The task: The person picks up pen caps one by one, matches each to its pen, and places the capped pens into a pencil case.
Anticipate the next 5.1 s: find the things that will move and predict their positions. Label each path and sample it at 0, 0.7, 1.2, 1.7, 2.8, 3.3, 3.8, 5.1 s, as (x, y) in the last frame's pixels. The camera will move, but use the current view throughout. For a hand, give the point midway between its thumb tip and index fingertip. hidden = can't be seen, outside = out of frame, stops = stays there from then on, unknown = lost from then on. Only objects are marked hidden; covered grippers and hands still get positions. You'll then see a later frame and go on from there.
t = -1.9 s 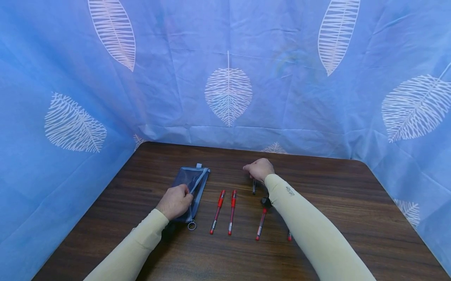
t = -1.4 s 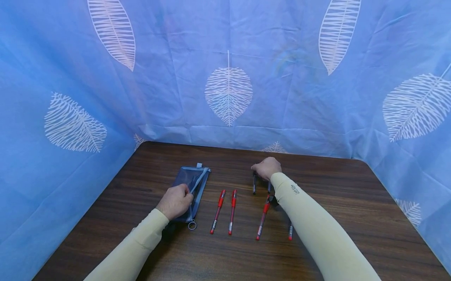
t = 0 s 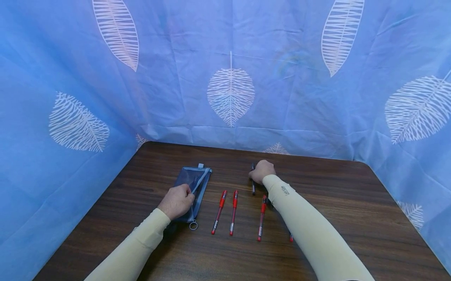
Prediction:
black gel pen: (253, 180) (239, 179) (219, 190) (207, 199) (198, 195) stops
right hand: (259, 176) (244, 177) (224, 187) (212, 193) (206, 194) (215, 186) (231, 177) (275, 173)

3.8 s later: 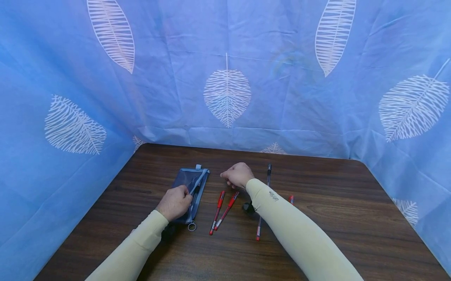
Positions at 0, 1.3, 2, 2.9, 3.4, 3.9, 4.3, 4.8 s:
black gel pen: (268, 179) (268, 179) (268, 179) (269, 179) (269, 178) (257, 176) (242, 178) (224, 188)
right hand: (229, 177) (272, 173) (277, 176) (274, 178) (275, 176) (262, 174) (247, 177) (228, 186)

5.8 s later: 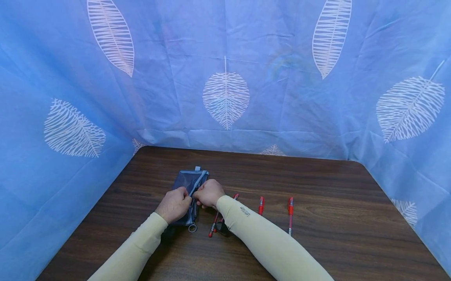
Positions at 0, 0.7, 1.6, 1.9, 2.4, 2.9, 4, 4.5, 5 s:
red gel pen: (290, 219) (290, 219) (290, 219) (290, 219) (290, 219) (290, 219) (290, 219) (302, 232) (302, 233)
right hand: (201, 198) (201, 197) (210, 193) (219, 187) (244, 185) (274, 185) (308, 207) (305, 212) (301, 210)

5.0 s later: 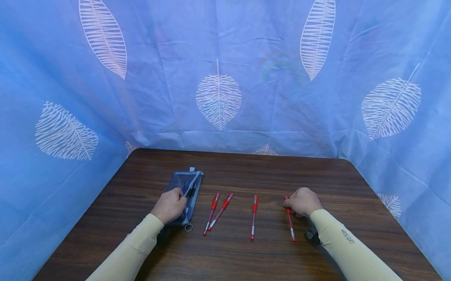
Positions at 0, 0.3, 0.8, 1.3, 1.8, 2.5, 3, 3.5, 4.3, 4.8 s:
red gel pen: (290, 219) (284, 213) (264, 201) (240, 195) (220, 194) (198, 192) (192, 194) (190, 199) (187, 193) (187, 194)
right hand: (293, 206) (288, 201) (268, 188) (244, 183) (224, 181) (205, 179) (200, 182) (196, 188) (195, 195) (207, 189)

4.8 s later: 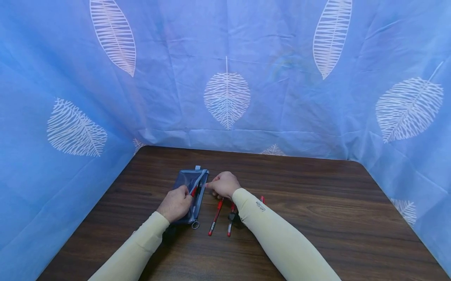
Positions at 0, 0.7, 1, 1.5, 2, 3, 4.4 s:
red gel pen: (262, 200) (262, 200) (262, 200) (262, 200) (262, 200) (262, 219) (249, 208)
right hand: (214, 188) (241, 182) (251, 180) (269, 186) (274, 199) (268, 203) (258, 186)

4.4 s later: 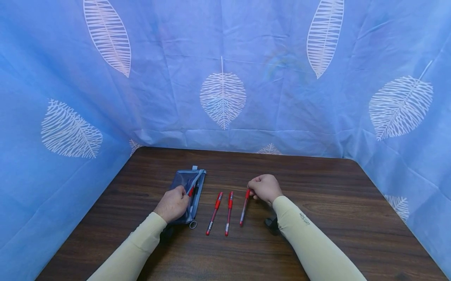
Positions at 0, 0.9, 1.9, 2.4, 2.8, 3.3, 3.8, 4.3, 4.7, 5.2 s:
red gel pen: (245, 206) (208, 190) (198, 190) (192, 198) stops
red gel pen: (230, 213) (230, 213) (230, 213) (230, 213) (230, 213) (230, 213) (230, 213) (230, 213) (230, 213) (242, 207)
right hand: (254, 185) (223, 172) (209, 176) (202, 185) (204, 188) (232, 180) (247, 192) (246, 198) (245, 200) (242, 203)

